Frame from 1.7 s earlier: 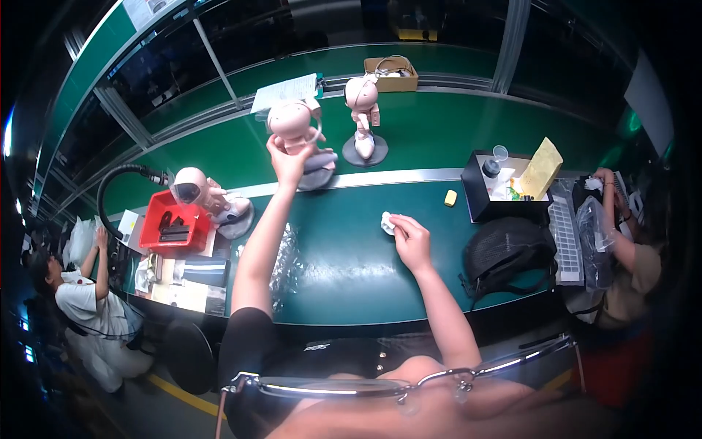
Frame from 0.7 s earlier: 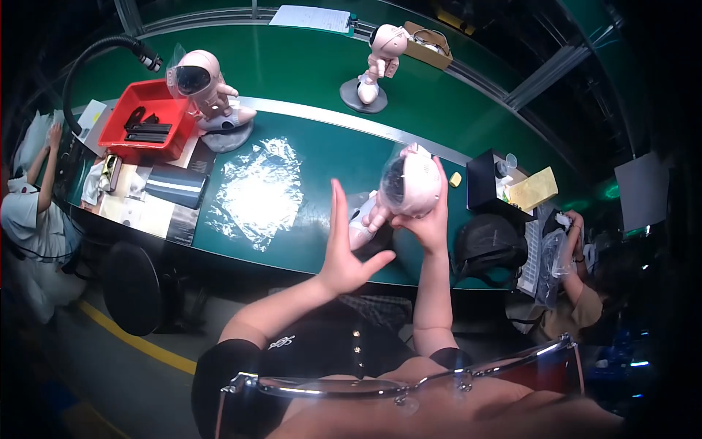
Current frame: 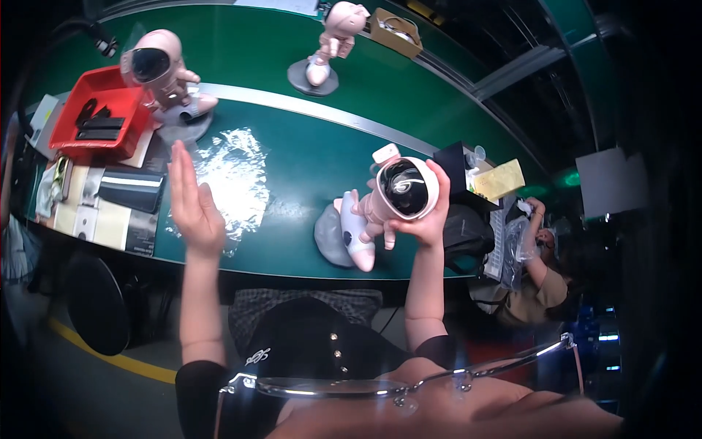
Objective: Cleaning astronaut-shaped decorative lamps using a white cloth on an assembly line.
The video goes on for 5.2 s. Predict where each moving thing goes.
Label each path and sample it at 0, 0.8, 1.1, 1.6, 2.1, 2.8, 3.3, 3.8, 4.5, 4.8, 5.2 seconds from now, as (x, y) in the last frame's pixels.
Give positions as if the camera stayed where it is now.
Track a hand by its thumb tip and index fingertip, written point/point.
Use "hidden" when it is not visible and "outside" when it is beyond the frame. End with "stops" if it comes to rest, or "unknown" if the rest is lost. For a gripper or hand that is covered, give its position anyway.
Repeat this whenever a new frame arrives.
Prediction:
pink astronaut lamp: (378, 209) (392, 216) (390, 216) (387, 203) (369, 200) (388, 208) (388, 214) (365, 197) (367, 206) (393, 189) (386, 194)
white cloth: hidden hidden hidden (407, 228) (406, 223) (400, 222) (387, 231) (347, 238) (330, 264) (401, 251) (369, 231)
left hand: (205, 182)/(191, 146) (381, 262)/(350, 193) (414, 255)/(361, 171) (393, 196)/(375, 151) (311, 134)/(362, 136) (375, 210)/(381, 151) (391, 238)/(369, 177) (347, 207)/(348, 170) (352, 218)/(350, 176) (400, 195)/(375, 152) (371, 216)/(353, 152)
right hand: (389, 227)/(427, 162) (400, 251)/(428, 175) (410, 232)/(427, 187) (409, 219)/(415, 211) (411, 221)/(422, 210) (406, 209)/(403, 205) (396, 215)/(391, 210) (356, 241)/(362, 225) (338, 273)/(339, 260) (405, 258)/(406, 249) (375, 256)/(371, 245)

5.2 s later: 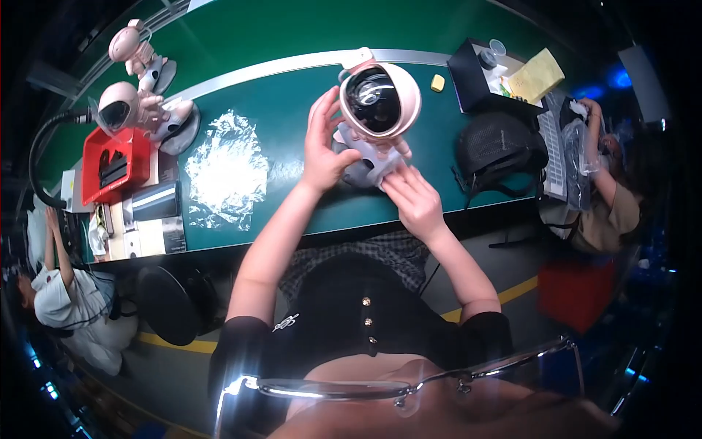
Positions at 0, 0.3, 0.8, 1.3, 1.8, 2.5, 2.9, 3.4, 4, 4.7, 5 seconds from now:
white cloth: (385, 168) (366, 177) (343, 147) (383, 176) (358, 166) (343, 159) (370, 201) (356, 146) (354, 128) (358, 124) (356, 119)
left hand: (365, 152)/(331, 91) (277, 158)/(277, 124) (270, 165)/(277, 140) (268, 165)/(275, 142) (266, 166)/(273, 143) (265, 161)/(276, 141) (334, 187)/(332, 185) (361, 165)/(371, 148) (346, 140)/(355, 122) (354, 123)/(365, 115) (347, 120)/(358, 114)
right hand: (398, 194)/(390, 183) (382, 203)/(373, 188) (348, 177)/(349, 155) (392, 183)/(381, 168) (371, 195)/(361, 180) (360, 176)/(357, 157) (384, 203)/(371, 190) (406, 181)/(411, 167) (390, 178)/(403, 150) stops

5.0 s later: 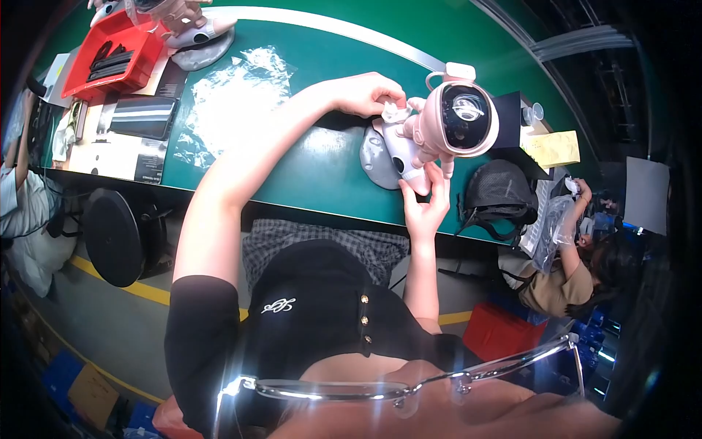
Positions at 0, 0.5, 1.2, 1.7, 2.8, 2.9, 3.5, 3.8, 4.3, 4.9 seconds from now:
pink astronaut lamp: (430, 132) (431, 129) (433, 133) (434, 135) (419, 112) (423, 115) (460, 162) (452, 166) (447, 141) (465, 127)
white cloth: (393, 112) (343, 139) (367, 141) (353, 136) (295, 145) stops
left hand: (385, 110)/(398, 109) (373, 166)/(379, 152) (373, 166)/(373, 149) (369, 169)/(370, 149) (373, 214)/(384, 199) (374, 213)/(385, 199) (371, 193)/(359, 146) (375, 195)/(364, 146) (354, 191)/(341, 142) (350, 196)/(334, 173)
right hand: (405, 182)/(429, 162) (407, 180)/(430, 162) (407, 182)/(430, 164) (405, 185)/(428, 167) (422, 141)/(492, 117) (422, 136)/(485, 112) (517, 163)/(487, 130) (495, 158)/(466, 128) (487, 153)/(491, 131) (474, 190)/(515, 147)

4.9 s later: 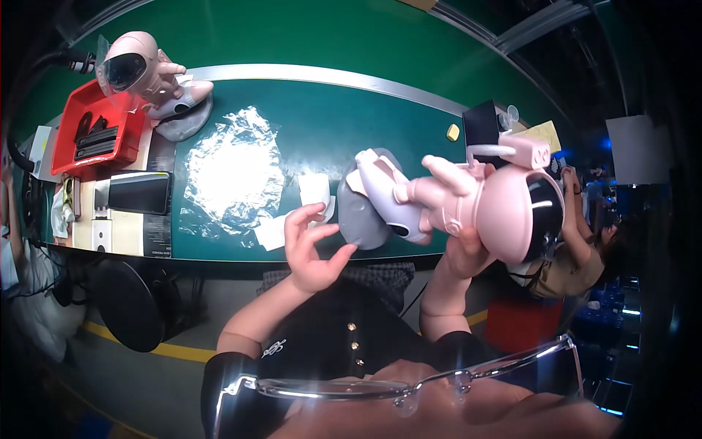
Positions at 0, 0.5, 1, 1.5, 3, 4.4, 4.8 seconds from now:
pink astronaut lamp: (452, 201) (446, 166) (438, 45) (387, 4) outside stops
white cloth: (302, 211) (302, 211) (302, 211) (302, 211) (373, 160) (372, 149) (375, 148)
left hand: (354, 244)/(335, 227) (346, 236)/(330, 216) (334, 226)/(325, 212) (326, 221)/(319, 209) (350, 146)/(344, 129) (335, 127)/(334, 111) (342, 134)/(343, 122)
right hand: (466, 226)/(498, 171) (501, 163)/(466, 131) (456, 41)/(475, 46) outside (374, 129)/(371, 132) (382, 127)/(369, 121) (378, 130)/(370, 119)

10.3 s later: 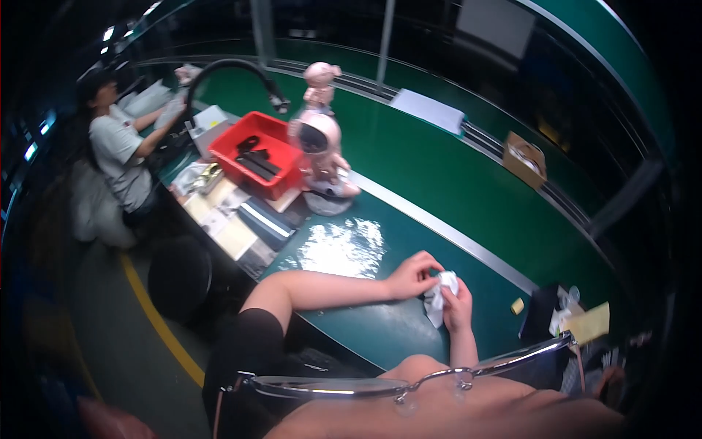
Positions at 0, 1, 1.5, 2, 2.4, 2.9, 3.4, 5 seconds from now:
white cloth: (439, 296) (448, 287) (448, 282) (453, 286) (435, 296) (441, 298) hidden (439, 296)
left hand: (437, 281)/(443, 272) (446, 281)/(447, 275) (443, 280)/(441, 275) (444, 284)/(441, 279) (433, 278)/(433, 273) (434, 284)/(433, 279) (432, 270)/(432, 277) (424, 271)/(418, 287)

